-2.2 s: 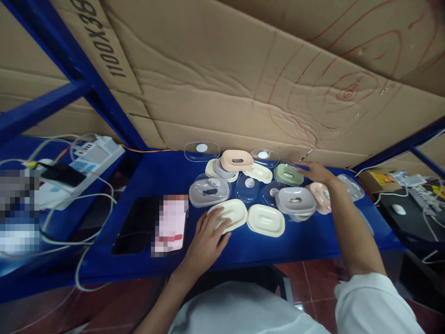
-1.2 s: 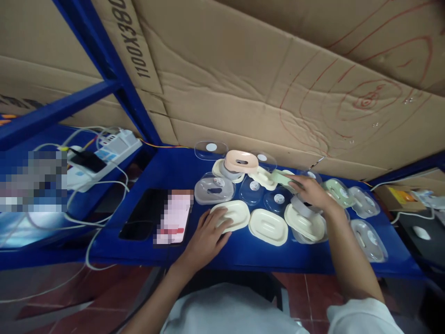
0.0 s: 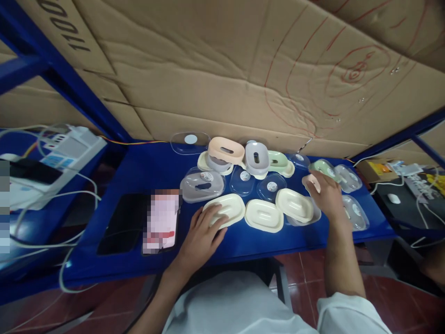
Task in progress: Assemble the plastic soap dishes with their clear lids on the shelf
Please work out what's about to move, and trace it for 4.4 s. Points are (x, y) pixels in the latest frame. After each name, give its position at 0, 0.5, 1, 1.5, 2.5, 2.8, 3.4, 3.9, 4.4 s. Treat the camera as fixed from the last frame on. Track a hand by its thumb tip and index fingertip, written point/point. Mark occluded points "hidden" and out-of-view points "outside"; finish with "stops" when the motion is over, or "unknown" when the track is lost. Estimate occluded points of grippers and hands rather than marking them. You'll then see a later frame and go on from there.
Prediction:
peach slotted soap tray: (312, 186) (314, 182) (287, 169) (241, 198) (240, 143) stops
clear lid with sticker: (315, 184) (318, 182) (295, 169) (259, 172) (247, 174) (247, 174) (247, 174) hidden hidden
cream soap dish base: hidden hidden hidden (236, 213) (233, 200) (246, 189) (251, 186) stops
green slotted soap tray: (323, 170) (323, 170) (323, 170) (323, 170) (323, 170) (323, 170) (322, 170) (294, 194) (247, 209)
clear lid with sticker: (324, 168) (324, 168) (324, 168) (324, 168) (324, 168) (324, 168) (322, 168) (298, 194) (255, 207)
left hand: (223, 226)/(229, 219) (232, 236)/(240, 228) (281, 249)/(286, 231) (240, 206)/(220, 181) (242, 210)/(224, 182) (246, 206)/(234, 182) (239, 217)/(245, 204) (285, 230)/(253, 180) (255, 225)/(231, 190)
right hand: (300, 179)/(294, 167) (308, 186)/(320, 171) (284, 184)/(298, 162) (256, 181)/(256, 154) (256, 158)/(248, 147) (310, 207)/(318, 193) (315, 172)/(325, 168) (288, 210)/(297, 180) (257, 234)/(256, 206)

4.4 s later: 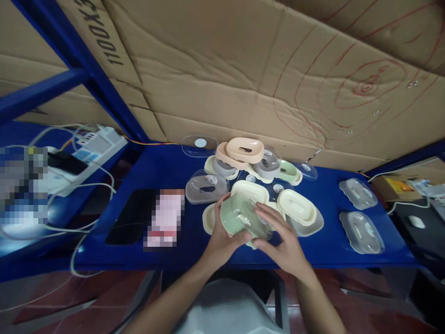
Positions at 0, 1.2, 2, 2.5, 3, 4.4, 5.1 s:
green slotted soap tray: (245, 216) (251, 219) (296, 195) stops
clear lid with sticker: (253, 215) (279, 193) hidden hidden hidden hidden hidden
cream soap dish base: hidden (233, 223) (268, 207) (290, 176) stops
gray slotted soap tray: (362, 233) (362, 233) (362, 233) (362, 233) (368, 231) (207, 210) (224, 171)
cream soap dish base: hidden hidden hidden hidden hidden (204, 240) (214, 236)
left hand: (252, 234)/(232, 196) (254, 234)/(231, 197) (253, 245)/(230, 199) (242, 243)/(245, 231) (255, 249)/(260, 236) (213, 251)/(200, 211) (221, 258)/(204, 204)
right hand: (255, 244)/(255, 214) (262, 241)/(257, 221) (277, 228)/(274, 215) (307, 204)/(314, 193) (362, 237)/(385, 235) (231, 224)/(222, 216) (215, 277)/(210, 241)

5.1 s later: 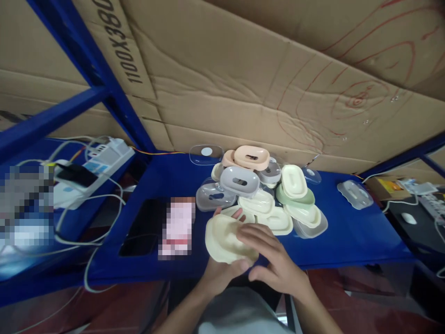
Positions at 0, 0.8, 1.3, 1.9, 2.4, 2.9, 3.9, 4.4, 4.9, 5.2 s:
cream soap dish base: (230, 239) (275, 190) (269, 194) stops
gray slotted soap tray: (355, 194) (355, 194) (360, 192) (347, 198) (249, 252) (239, 250) (260, 196) (251, 180) stops
clear lid with sticker: (356, 192) (356, 192) (362, 191) (350, 197) (280, 240) (271, 189) stops
cream soap dish base: hidden hidden hidden hidden (250, 250) (240, 248) (231, 241) (233, 235) (258, 200) (304, 165)
left hand: (245, 258)/(218, 209) (241, 233)/(236, 216) (263, 248)/(271, 238) (273, 258)/(282, 242) (255, 281)/(230, 219) (244, 273)/(224, 221) (235, 251)/(213, 214) (240, 250)/(212, 211) (248, 260)/(209, 206) (238, 252)/(231, 225)
right hand: (240, 277)/(231, 243) (288, 203)/(279, 197) (339, 185)/(339, 176) (343, 203)/(358, 195) (285, 271)/(272, 220) (270, 204)/(273, 182) (267, 216)/(260, 203) (257, 222)/(250, 203) (280, 216)/(272, 209) (311, 177)/(307, 171)

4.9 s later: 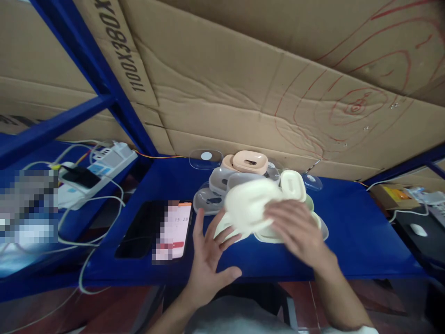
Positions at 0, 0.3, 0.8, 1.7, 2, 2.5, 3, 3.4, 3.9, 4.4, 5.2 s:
gray slotted soap tray: (245, 180) (245, 180) (245, 180) (245, 180) (245, 180) (254, 186) (232, 247) (238, 246) (242, 241) (234, 244) (231, 252)
cream soap dish base: (252, 206) (302, 171) (295, 178) stops
cream soap dish base: (228, 228) (228, 228) (228, 228) (233, 237) (240, 249) (234, 245) (234, 250) (238, 248) (242, 244) (235, 245) (232, 250)
left hand: (237, 269)/(201, 211) (230, 260)/(224, 231) (261, 279)/(272, 272) (225, 252)/(232, 250) (230, 268)/(239, 264) (224, 264)/(233, 253) (229, 273)/(229, 243) (228, 265)/(233, 244) (233, 262)/(237, 246) (225, 266)/(227, 249) (224, 273)/(225, 257)
right hand: (273, 224)/(265, 217) (309, 184)/(305, 178) (319, 189)/(312, 180) (335, 244)/(335, 235) (263, 259)/(256, 249) (260, 212)/(254, 200) (242, 270)/(233, 262) (247, 268)/(240, 263) (251, 261)/(244, 249) (246, 264)/(237, 253) (188, 140)/(195, 143)

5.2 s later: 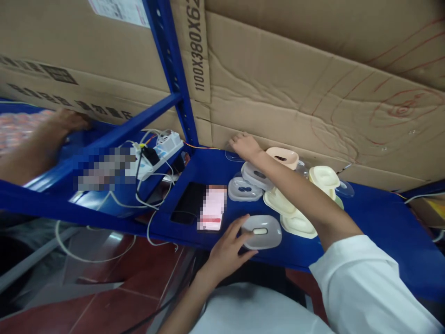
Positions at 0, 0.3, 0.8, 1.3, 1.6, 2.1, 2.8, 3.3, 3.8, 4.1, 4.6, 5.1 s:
gray slotted soap tray: (257, 175) (257, 175) (257, 175) (257, 175) (257, 175) (257, 175) (257, 175) (257, 175) (257, 175) (257, 175) (275, 199) (263, 232)
gray slotted soap tray: (261, 232) (261, 230) (258, 230) (260, 231) (258, 231) (267, 237) (405, 211) (375, 201) stops
cream soap dish base: (260, 232) (260, 230) (257, 229) (258, 231) (257, 232) (267, 238) (404, 212) hidden hidden hidden hidden hidden
cream soap dish base: (298, 224) (298, 224) (298, 224) (298, 224) (298, 224) (298, 224) (292, 230) (275, 236) (260, 235) stops
clear lid with sticker: (236, 152) (232, 152) (264, 227) (261, 230) (260, 229) (267, 234) (408, 208) (376, 199) stops
left hand: (253, 250)/(255, 236) (253, 249)/(255, 235) (256, 249)/(245, 209) (252, 247)/(249, 213) (253, 248)/(254, 219) (256, 248)/(262, 224) (270, 250)/(285, 233) (261, 240)/(263, 240) (245, 243)/(249, 242) (248, 241)/(250, 241) (248, 240)/(250, 224) (252, 248)/(255, 227)
right hand: (232, 132)/(234, 136) (228, 143)/(228, 143) (267, 233)/(257, 227) (257, 248)/(246, 237) (259, 250)/(255, 229) (268, 256)/(271, 232) (390, 215)/(422, 214) (364, 207)/(380, 195) (285, 230)/(283, 220) (281, 216)/(274, 204) (283, 228)/(279, 210) (277, 254)/(266, 242)

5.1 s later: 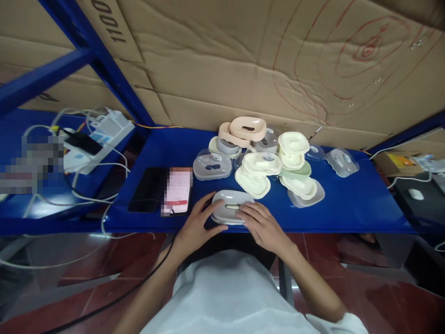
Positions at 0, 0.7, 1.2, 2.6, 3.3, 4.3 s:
gray slotted soap tray: (232, 207) (232, 207) (234, 203) (246, 210) (248, 209) (270, 210)
cream soap dish base: (232, 208) (232, 207) (232, 204) (245, 211) (247, 210) (269, 211)
clear lid with sticker: (213, 161) (216, 161) (238, 199) (248, 206) (249, 204) (274, 206)
gray slotted soap tray: (212, 168) (212, 168) (212, 168) (212, 168) (214, 177) (214, 172)
left hand: (224, 223)/(225, 203) (222, 173)/(217, 156) (237, 217)/(239, 203) (237, 222)/(243, 208) (218, 188)/(223, 181) (236, 219)/(235, 195)
right hand: (248, 224)/(236, 215) (245, 222)/(240, 208) (247, 221)/(250, 198) (258, 227)/(254, 209) (255, 226)/(257, 205) (275, 228)/(285, 201)

